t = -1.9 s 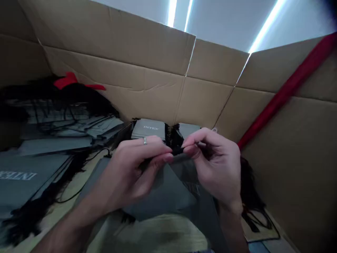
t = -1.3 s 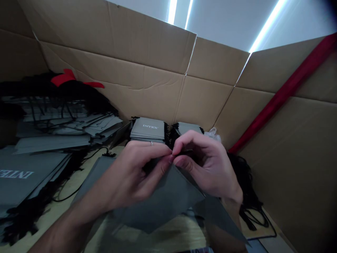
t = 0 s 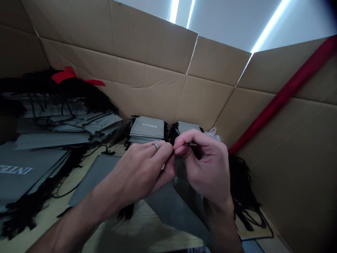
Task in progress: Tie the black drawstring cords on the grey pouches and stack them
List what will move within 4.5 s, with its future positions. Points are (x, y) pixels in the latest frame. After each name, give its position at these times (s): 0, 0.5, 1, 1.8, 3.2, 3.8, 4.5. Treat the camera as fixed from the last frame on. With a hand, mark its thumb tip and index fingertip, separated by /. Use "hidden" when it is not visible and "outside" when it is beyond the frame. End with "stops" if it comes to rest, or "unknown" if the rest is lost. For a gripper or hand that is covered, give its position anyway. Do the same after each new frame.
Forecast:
grey INTEX drawstring pouch: (168, 204) (165, 205) (164, 210) (169, 211) (134, 209) (123, 217) (127, 214)
grey INTEX drawstring pouch: (191, 193) (191, 195) (189, 197) (190, 197) (170, 185) (171, 199) (166, 195)
right hand: (178, 145)/(176, 154) (167, 147)/(174, 144) (173, 144)/(175, 151) (172, 147)/(177, 155) (172, 156)/(182, 146) (177, 147)/(182, 141) (178, 145)/(180, 139)

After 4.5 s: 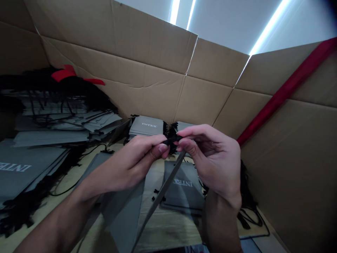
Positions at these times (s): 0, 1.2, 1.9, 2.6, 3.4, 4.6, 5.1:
grey INTEX drawstring pouch: (126, 207) (140, 213) (134, 178) (148, 196) (133, 206) (134, 210) (151, 200)
grey INTEX drawstring pouch: (164, 190) (182, 196) (184, 188) (183, 188) (191, 188) (171, 182) (179, 173)
left hand: (169, 146)/(166, 160) (172, 160)/(171, 178) (170, 149)/(167, 153) (170, 149)/(161, 166) (165, 140)/(158, 160) (167, 145)/(171, 161) (169, 150)/(165, 164)
right hand: (177, 142)/(179, 136) (165, 157)/(176, 153) (171, 141)/(173, 145) (175, 139)/(179, 145) (180, 141)/(181, 137) (171, 144)/(168, 146) (175, 147)/(172, 146)

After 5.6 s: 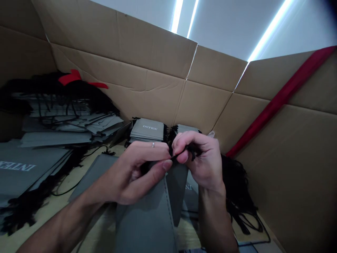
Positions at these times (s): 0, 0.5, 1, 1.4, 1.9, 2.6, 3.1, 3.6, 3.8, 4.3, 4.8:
grey INTEX drawstring pouch: (145, 211) (157, 151) (154, 136) (131, 155) (98, 164) (113, 178) (105, 179) (106, 178) (105, 178) (107, 178) (107, 181)
grey INTEX drawstring pouch: (178, 186) (190, 160) (176, 182) (182, 209) (183, 183) stops
small stack of grey pouches: (99, 176) (99, 176) (99, 176) (99, 176) (99, 176) (99, 176) (99, 176) (88, 231) (88, 231) (94, 226) (95, 235)
left hand: (170, 160)/(164, 177) (153, 137)/(151, 139) (149, 134)/(133, 121) (122, 154)/(119, 150) (92, 165)/(90, 159) (107, 175)/(108, 166) (124, 190)/(117, 170) (118, 183)/(120, 177) (120, 185)/(121, 180) (125, 189)/(124, 186) (128, 193)/(125, 185)
right hand: (174, 154)/(176, 155) (187, 131)/(192, 130) (174, 144)/(175, 153) (163, 156)/(161, 156) (143, 149)/(142, 160) (129, 171)/(136, 178) (132, 173)/(125, 172) (136, 173)/(137, 175) (133, 173)/(135, 177) (134, 170)/(136, 173) (132, 172)/(131, 173)

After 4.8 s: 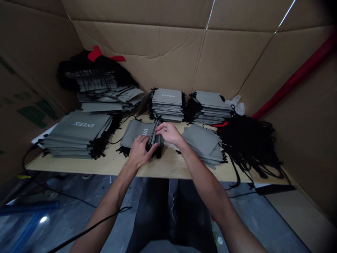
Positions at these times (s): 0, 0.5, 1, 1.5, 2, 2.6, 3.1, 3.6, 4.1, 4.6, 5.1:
left hand: (156, 143)/(153, 139) (154, 141)/(151, 142) (157, 144)/(152, 142) (153, 141)/(150, 143) (154, 143)/(152, 142) (157, 145)/(153, 142) (154, 142)/(151, 142) (154, 143)/(152, 142) (154, 142)/(149, 143) (151, 140)/(147, 143) (150, 139)/(146, 144)
right hand: (157, 130)/(156, 131) (159, 128)/(160, 130) (160, 129)/(157, 129) (156, 130)/(158, 132) (156, 129)/(156, 131) (155, 129)/(156, 132) (158, 131)/(160, 134) (156, 129)/(158, 132) (158, 127)/(159, 130) (160, 132)/(163, 133) (157, 126)/(157, 129)

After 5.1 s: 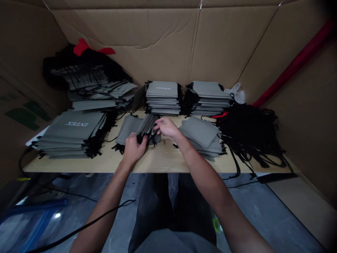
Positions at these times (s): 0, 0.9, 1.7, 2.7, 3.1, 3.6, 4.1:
left hand: (146, 135)/(142, 140) (153, 142)/(150, 130) (148, 134)/(144, 137) (148, 135)/(145, 135) stops
right hand: (153, 121)/(153, 124) (147, 121)/(153, 122) (150, 122)/(152, 122) (149, 128)/(151, 127) (147, 126)/(150, 129) (147, 127)/(148, 127) (149, 132)/(149, 124)

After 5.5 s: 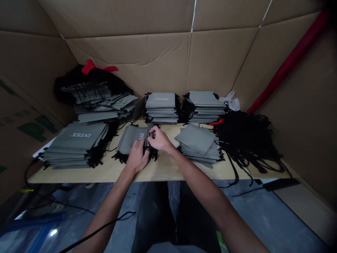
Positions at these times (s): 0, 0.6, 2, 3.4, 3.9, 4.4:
grey INTEX drawstring pouch: (134, 139) (123, 120) stops
grey INTEX drawstring pouch: (195, 140) (194, 136) (200, 127) (169, 83) (161, 76) (166, 94)
small stack of grey pouches: (137, 144) (124, 127) stops
left hand: (148, 147)/(147, 137) (159, 145)/(157, 137) (187, 144)/(189, 146) (170, 83)/(176, 78) (174, 92)/(172, 69) (175, 90)/(183, 85)
right hand: (149, 138)/(149, 132) (190, 129)/(193, 125) (203, 112)/(201, 109) (177, 91)/(169, 71) (176, 85)/(176, 77) (170, 80)/(174, 78)

